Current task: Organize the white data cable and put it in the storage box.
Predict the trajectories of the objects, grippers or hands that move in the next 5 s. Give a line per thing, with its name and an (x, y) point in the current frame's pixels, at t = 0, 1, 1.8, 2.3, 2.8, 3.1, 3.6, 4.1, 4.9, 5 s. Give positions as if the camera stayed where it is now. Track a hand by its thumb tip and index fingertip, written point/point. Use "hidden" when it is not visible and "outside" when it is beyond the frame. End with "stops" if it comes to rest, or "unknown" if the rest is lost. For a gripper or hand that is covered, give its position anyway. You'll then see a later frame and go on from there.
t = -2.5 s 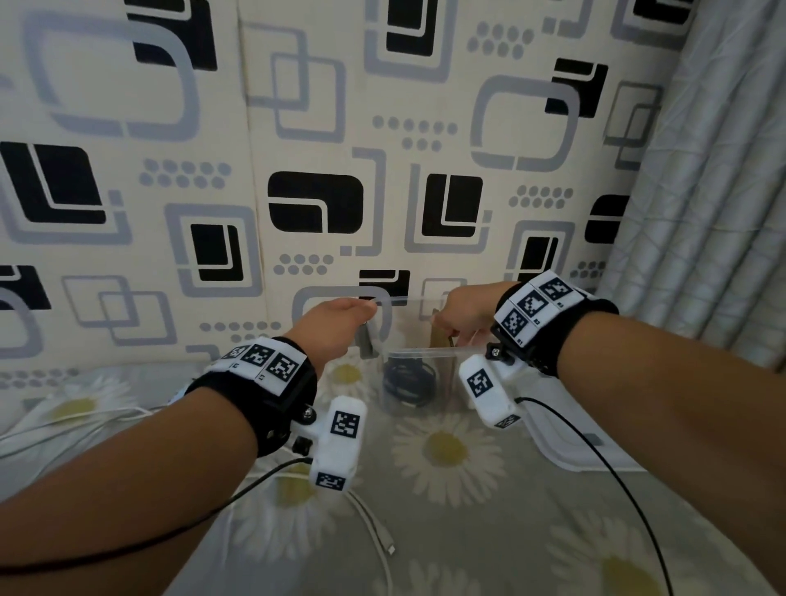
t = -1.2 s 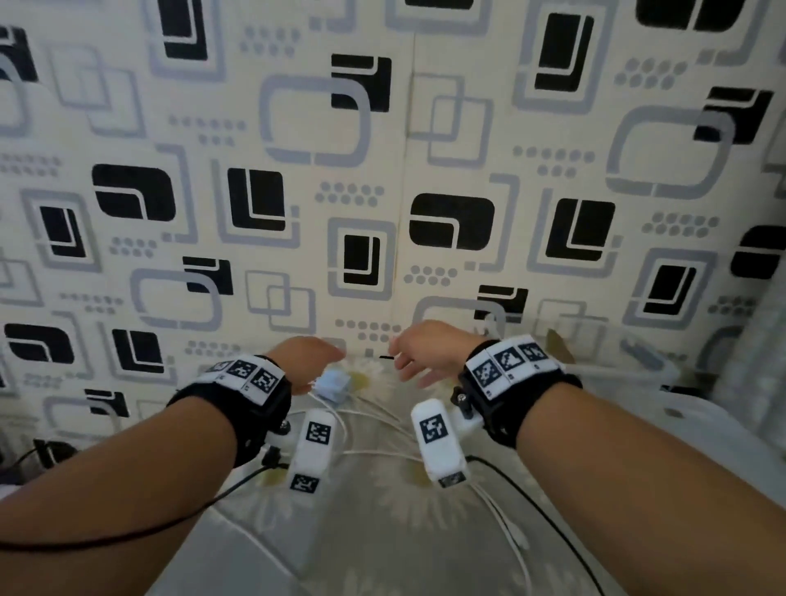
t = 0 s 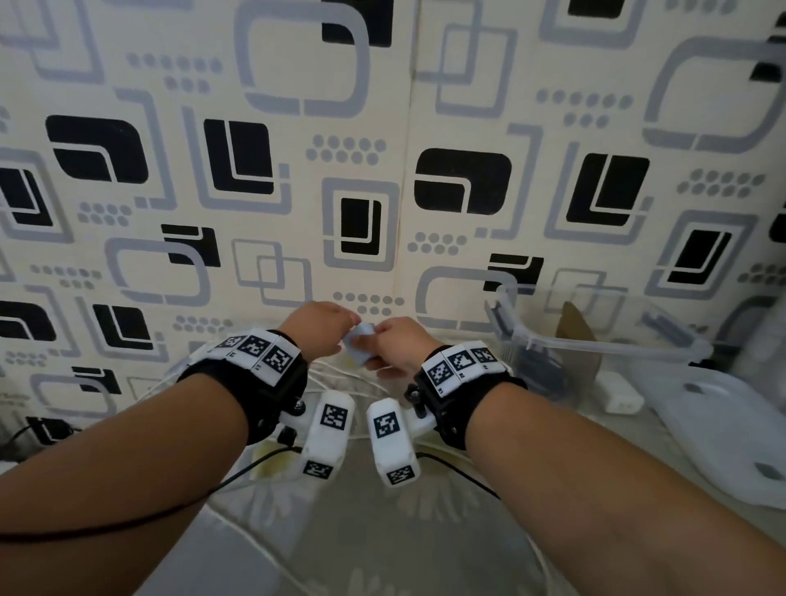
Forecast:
light blue charger plug: (360, 340) (613, 285) (621, 333) (616, 342) (620, 357) (622, 367) (622, 367) hidden hidden hidden
white data cable: (252, 522) (252, 522) (252, 522) (252, 522) (252, 522) (252, 522) (252, 522) (252, 522) (391, 437) (391, 433)
left hand: (354, 323)/(351, 300) (554, 263)/(555, 270) (565, 305)/(557, 296) (558, 317)/(552, 303) (556, 318)/(550, 304) (559, 304)/(551, 298) (522, 264)/(519, 265) (398, 344)/(390, 349) (358, 425)/(349, 430) (355, 440)/(325, 432)
right hand: (348, 343)/(362, 345) (599, 266)/(616, 284) (616, 333)/(619, 322) (626, 339)/(608, 330) (613, 349)/(611, 339) (616, 325)/(610, 326) (561, 267)/(553, 272) (458, 375)/(459, 375) (467, 411)/(476, 423) (462, 400)/(467, 408)

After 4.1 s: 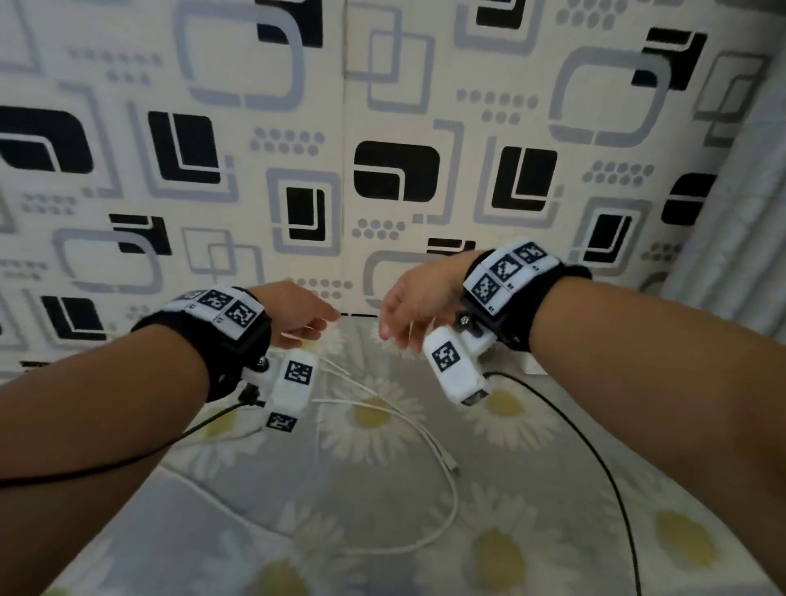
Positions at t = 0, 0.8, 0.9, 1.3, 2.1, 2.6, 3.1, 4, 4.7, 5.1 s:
white data cable: (362, 412) (335, 399) (335, 397) (331, 382) (303, 394) (314, 363) (318, 351) (323, 347) (323, 388) (334, 392)
left hand: (337, 315)/(331, 321) (301, 390)/(295, 395) (299, 403)/(272, 399) (294, 384)/(281, 383) (328, 180)/(334, 181) (341, 184)/(354, 193) (243, 300)/(262, 309) (215, 357)/(202, 353) (280, 381)/(264, 381) (281, 417)/(280, 411)
right hand: (385, 336)/(389, 339) (399, 372)/(409, 383) (395, 362)/(401, 371) (390, 324)/(387, 329) (370, 345)/(376, 317) (363, 272)/(357, 264) (426, 237)/(419, 205) (419, 234)/(412, 208) (387, 381)/(379, 366) (393, 403)/(400, 403)

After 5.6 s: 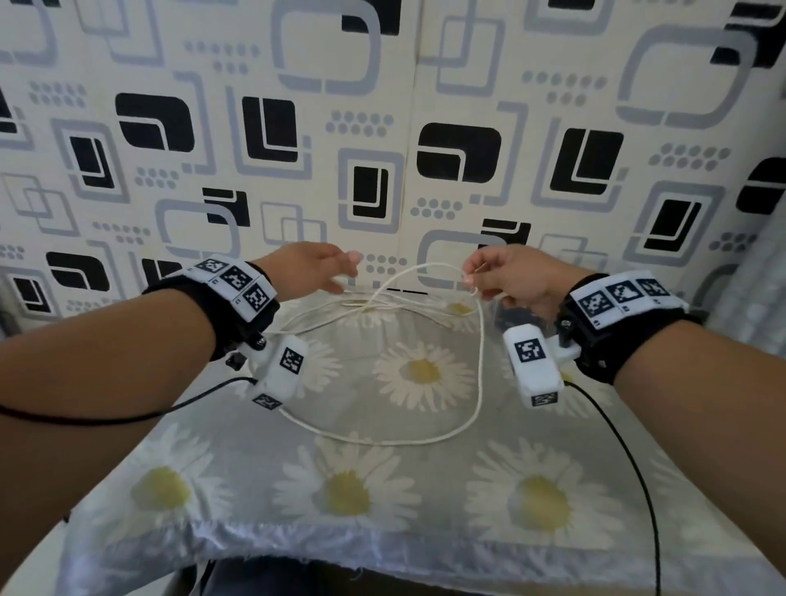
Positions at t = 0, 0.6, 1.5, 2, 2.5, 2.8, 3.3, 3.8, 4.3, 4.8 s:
white data cable: (393, 313) (396, 319) (377, 345) (400, 327) (392, 305) (386, 303) (379, 299) (373, 311) (373, 314) (395, 301)
left hand: (367, 257)/(358, 279) (345, 258)/(338, 287) (364, 247)/(383, 264) (403, 261)/(410, 290) (361, 261)/(364, 273) (342, 263)/(337, 276) (351, 262)/(338, 272) (348, 260)/(367, 260) (375, 280)/(390, 279) (387, 287)/(398, 306)
right hand: (465, 282)/(466, 276) (485, 256)/(490, 252) (379, 303)/(371, 303) (394, 278)/(414, 268) (411, 297)/(414, 298) (427, 294)/(421, 286) (406, 323)/(400, 321) (385, 330)/(377, 325) (389, 323)/(376, 312) (401, 305)/(408, 289)

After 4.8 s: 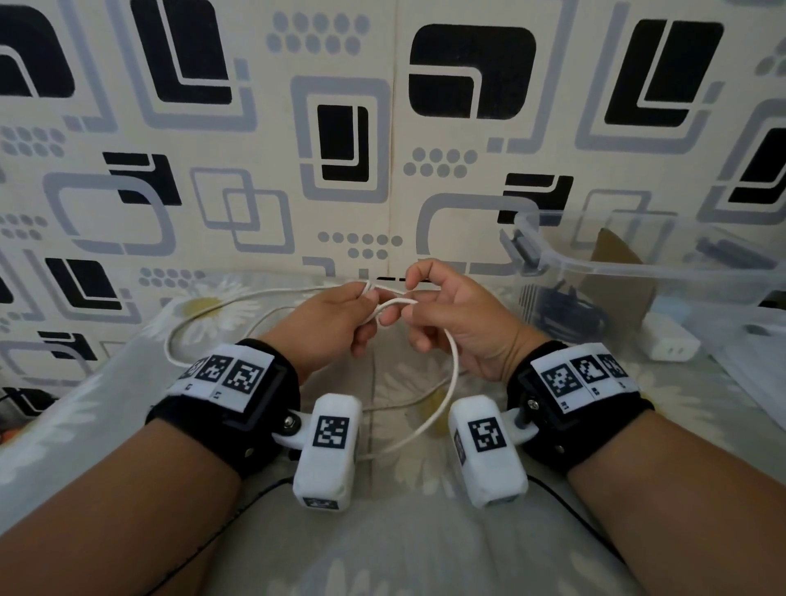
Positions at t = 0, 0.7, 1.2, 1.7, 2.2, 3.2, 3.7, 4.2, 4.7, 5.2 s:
white data cable: (391, 307) (371, 303) (382, 302) (369, 314) (360, 321) (390, 313) (388, 308) (372, 301) (356, 303) (353, 324)
left hand: (377, 286)/(396, 314) (341, 263)/(352, 292) (329, 260)/(340, 285) (329, 240)/(311, 266) (307, 236)/(313, 244) (394, 288)/(384, 330) (367, 271)/(363, 309) (292, 231)/(307, 263) (319, 246)/(322, 263) (297, 234)/(334, 231)
right hand: (402, 314)/(410, 288) (386, 342)/(357, 336) (447, 260)/(447, 246) (420, 310)/(402, 310) (384, 355)/(354, 334) (401, 316)/(400, 287) (420, 295)/(407, 265) (422, 290)/(422, 296) (420, 308)/(404, 307) (387, 351)/(357, 326)

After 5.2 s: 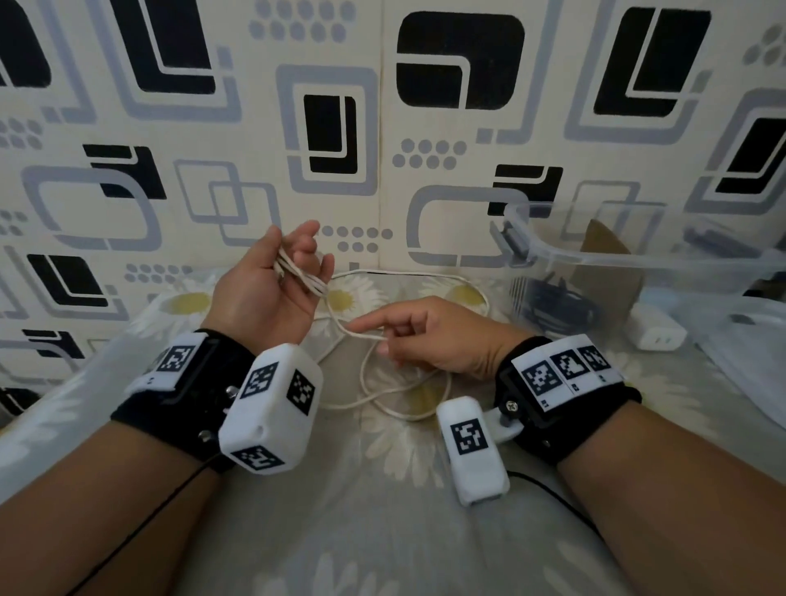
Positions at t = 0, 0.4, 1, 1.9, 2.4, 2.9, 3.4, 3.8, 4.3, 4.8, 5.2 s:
white data cable: (341, 317) (362, 320) (383, 324) (347, 286) (338, 291) (325, 300) (326, 307) (352, 306) (351, 308) (369, 300) (382, 306)
left hand: (283, 226)/(321, 223) (350, 263)/(362, 247) (399, 312)/(375, 358) (315, 231)/(326, 264) (243, 212)/(257, 248) (163, 230)/(202, 249) (250, 226)/(258, 228) (333, 265)/(342, 272) (317, 244)/(329, 259) (364, 275)/(371, 313) (399, 305)/(374, 342)
right hand: (376, 344)/(345, 320) (377, 346)/(359, 324) (393, 304)/(400, 288) (411, 284)/(409, 284) (389, 322)/(391, 326) (398, 315)/(400, 307) (392, 320)/(378, 314) (391, 301)/(378, 296) (386, 312)/(379, 298) (409, 273)/(406, 261) (394, 275)/(410, 258)

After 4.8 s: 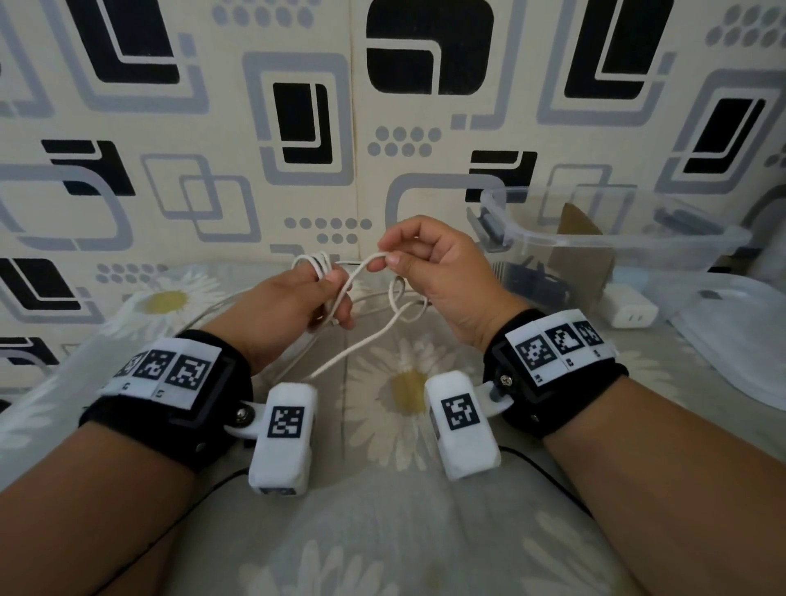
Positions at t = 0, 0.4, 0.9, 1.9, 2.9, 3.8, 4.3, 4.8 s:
white data cable: (348, 290) (361, 295) (345, 282) (319, 276) (330, 273) (314, 269) (349, 277) (347, 278)
left hand: (342, 265)/(351, 303) (378, 294)/(354, 332) (318, 233)/(321, 291) (229, 217)/(250, 251) (264, 213)/(286, 261) (232, 202)/(255, 246) (318, 230)/(319, 287) (313, 225)/(307, 284)
right hand: (387, 261)/(383, 249) (372, 264)/(387, 246) (364, 284)/(374, 262) (405, 245)/(407, 239) (365, 263)/(376, 202) (378, 249)/(394, 203) (411, 197)/(394, 237) (401, 216)/(414, 224)

